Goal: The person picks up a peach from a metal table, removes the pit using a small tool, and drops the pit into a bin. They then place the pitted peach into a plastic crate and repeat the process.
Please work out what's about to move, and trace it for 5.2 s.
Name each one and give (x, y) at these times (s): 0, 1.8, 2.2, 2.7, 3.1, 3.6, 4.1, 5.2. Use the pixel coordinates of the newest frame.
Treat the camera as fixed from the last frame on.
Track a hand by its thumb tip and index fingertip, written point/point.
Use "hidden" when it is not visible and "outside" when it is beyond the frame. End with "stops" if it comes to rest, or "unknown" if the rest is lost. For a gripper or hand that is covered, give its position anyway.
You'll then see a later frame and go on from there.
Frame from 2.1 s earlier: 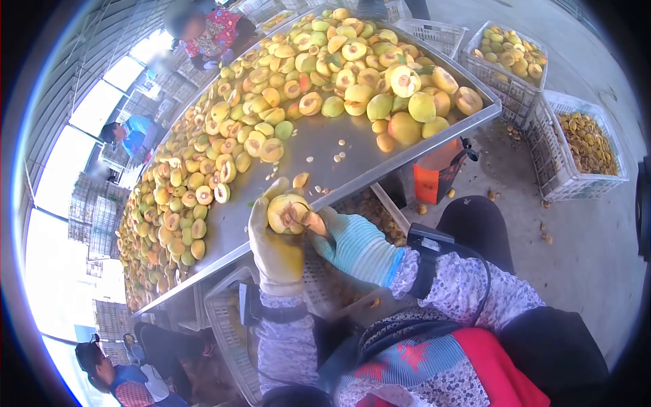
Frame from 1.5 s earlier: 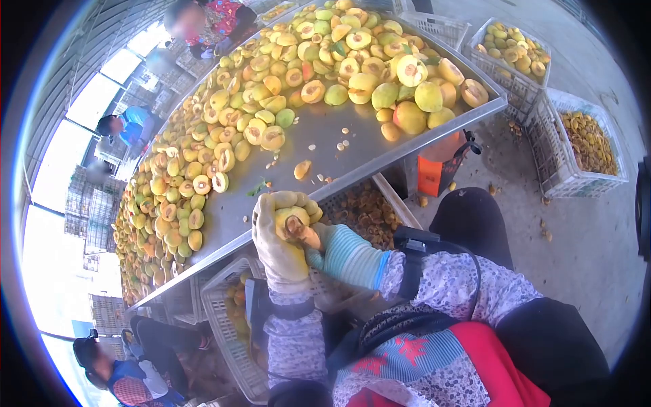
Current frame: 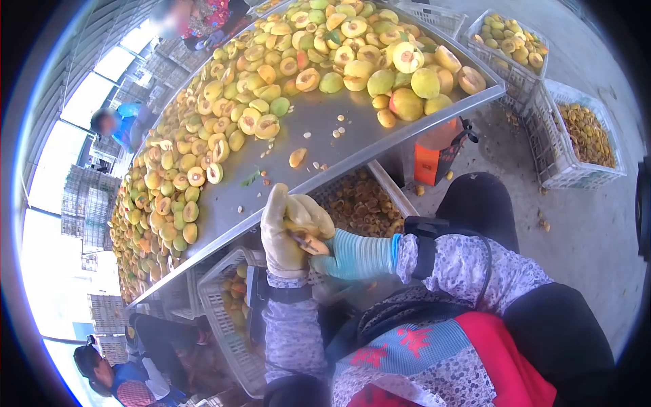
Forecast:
wooden-handled pitting tool: (311, 244) (320, 225) (301, 201) (298, 205) (307, 178) (302, 210) (306, 229) (331, 221)
yellow peach half: (215, 173) (210, 165) (256, 178) (273, 204) (290, 202) (277, 204) (291, 216) hidden
left hand: (275, 190)/(295, 227) (216, 167)/(207, 159) (252, 160)/(247, 153) (227, 192)/(264, 172) (301, 198)/(290, 176) (256, 195)/(276, 180) (267, 190)/(289, 195) (202, 289)/(207, 284)
right hand: (311, 257)/(302, 249) (328, 240)/(336, 224) (302, 218)/(309, 200) (300, 219)/(311, 204) (304, 192)/(315, 179) (301, 219)/(313, 213) (306, 244)/(312, 235) (345, 226)/(347, 217)

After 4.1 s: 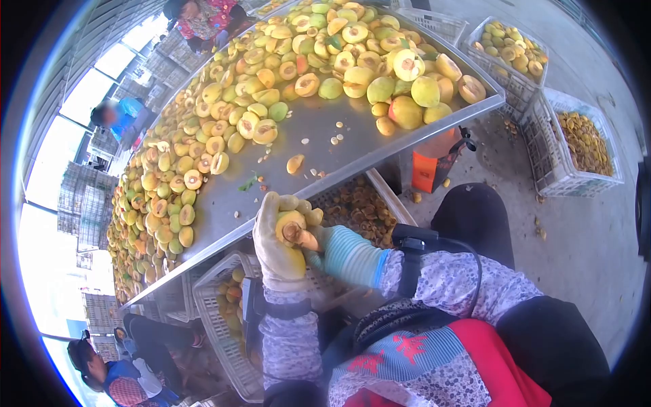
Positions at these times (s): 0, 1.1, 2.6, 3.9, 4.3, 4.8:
wooden-handled pitting tool: (303, 237) (327, 229) (299, 215) (311, 240) (316, 246) (326, 253)
yellow peach half: (265, 131) (265, 131) (281, 210) (295, 227) (304, 229) (318, 238)
left hand: (264, 198)/(287, 203) (198, 293)/(202, 289) (250, 194)/(276, 179) (267, 193)/(303, 203) (273, 194)/(310, 211) (308, 200)/(332, 231)
right hand: (302, 252)/(308, 243) (342, 233)/(344, 224) (301, 226)/(311, 216) (306, 257)/(310, 258) (314, 266)/(318, 278) (323, 271)/(320, 261)

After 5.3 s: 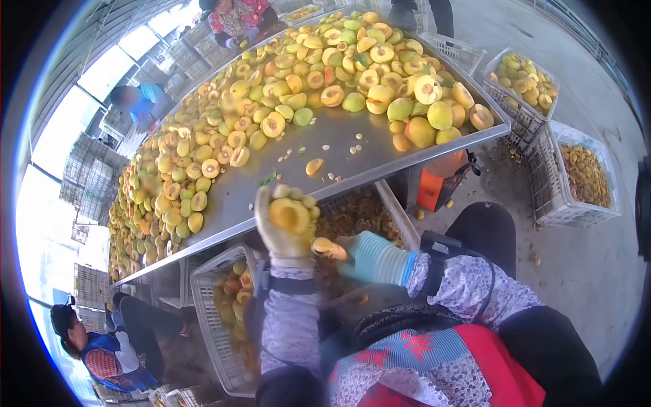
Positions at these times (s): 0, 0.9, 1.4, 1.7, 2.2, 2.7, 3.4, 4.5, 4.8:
wooden-handled pitting tool: (328, 248) (340, 240) (331, 219) (324, 191) (312, 201) (309, 214) (314, 217) (326, 234) (328, 235)
yellow peach half: (239, 157) (239, 157) (280, 167) (296, 187) (297, 196) (298, 202) (303, 207) (320, 214) (321, 215)
left hand: (264, 189)/(283, 194) (219, 161)/(218, 156) (282, 158)/(282, 153) (309, 184)/(293, 163) (262, 178)/(292, 169) (265, 182)/(293, 178) (267, 186)/(296, 180) (304, 181)/(329, 198) (301, 182)/(328, 195)
right hand: (336, 264)/(338, 254) (347, 249)/(357, 244) (336, 231)/(342, 219) (325, 206)/(333, 197) (311, 214)/(320, 205) (305, 227)/(311, 218) (313, 228)/(321, 218) (321, 247)/(317, 244) (322, 250)/(320, 252)

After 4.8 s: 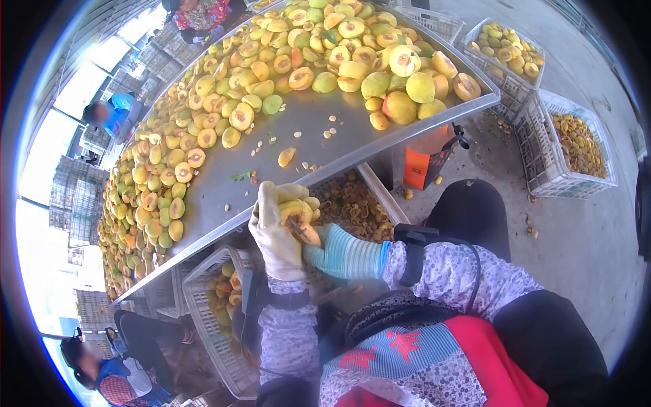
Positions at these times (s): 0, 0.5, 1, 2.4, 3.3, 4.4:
wooden-handled pitting tool: (306, 233) (312, 239) (314, 240) (339, 129) (283, 153) (327, 124)
yellow peach half: (294, 214) (302, 221) (306, 222) hidden hidden hidden
left hand: (265, 181)/(299, 191) (281, 188)/(311, 208) (282, 189)/(311, 208) (193, 212)/(203, 191) (244, 193)/(252, 179) (367, 27)/(359, 23)
right hand: (301, 251)/(300, 252) (312, 258)/(315, 256) (310, 253)/(314, 249) (335, 139)/(338, 135) (286, 169)/(289, 162) (319, 127)/(324, 132)

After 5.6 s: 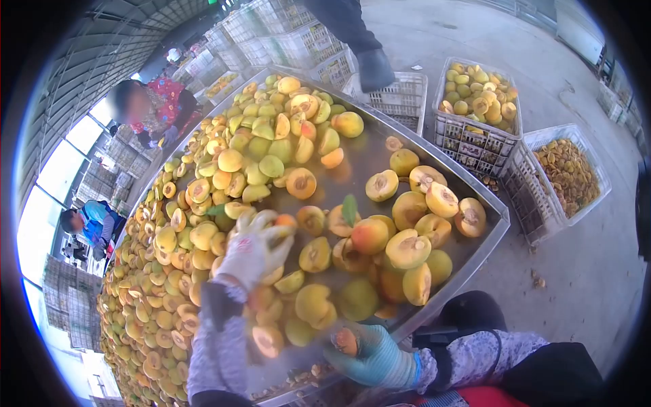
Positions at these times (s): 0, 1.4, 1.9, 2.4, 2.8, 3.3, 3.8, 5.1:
wooden-handled pitting tool: (345, 341) (349, 401) (392, 388) (394, 399) outside (431, 401) (357, 379) outside
yellow peach half: hidden hidden hidden hidden hidden (279, 335) (268, 350) outside
left hand: (287, 244)/(285, 233) (269, 306)/(257, 293) (377, 233)/(359, 201) (311, 355)/(306, 295) (438, 201)/(412, 158) (244, 319)/(225, 305) (280, 351)/(257, 328) outside/(251, 398)
right hand: (328, 356)/(324, 336) outside/(329, 402) (372, 404)/(367, 393) outside/(367, 404) outside/(395, 405) outside/(393, 406) (342, 399)/(340, 383) outside

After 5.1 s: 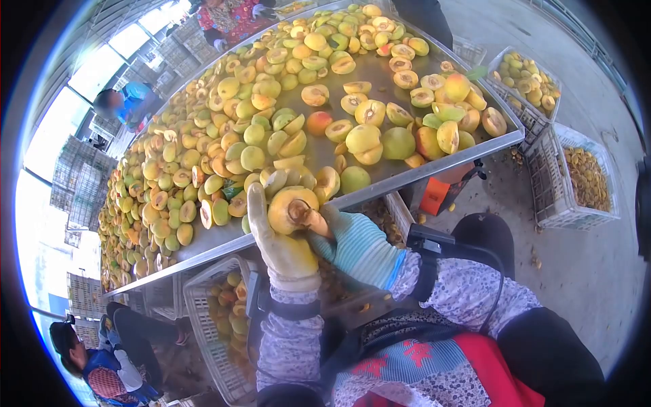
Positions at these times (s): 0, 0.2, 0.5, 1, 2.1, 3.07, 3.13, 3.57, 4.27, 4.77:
wooden-handled pitting tool: (311, 219) (312, 221) (316, 225) (319, 239) (328, 251) (336, 253) (337, 249) (329, 224) (342, 250) (342, 199)
yellow peach half: (291, 209) (295, 210) (304, 211) (311, 218) (317, 233) (297, 218) (295, 218) (308, 233) hidden hidden
yellow peach half: hidden hidden hidden hidden hidden hidden hidden hidden (297, 204) (300, 191)
left hand: (254, 194)/(279, 175) (255, 196)/(287, 180) (275, 191)/(298, 187) (279, 182)/(317, 197) (286, 194)/(315, 217) (265, 190)/(298, 187) (259, 193)/(290, 186) (321, 225)/(272, 195) (205, 246)/(201, 239) (300, 176)/(294, 174)
right hand: (307, 232)/(318, 223) (306, 231)/(318, 228) (308, 233)/(316, 234) (307, 250)/(307, 252) (326, 272)/(335, 287) (334, 278)/(350, 295) (332, 277)/(344, 291) (316, 252)/(318, 228) (348, 263)/(353, 249) (344, 224)/(351, 210)

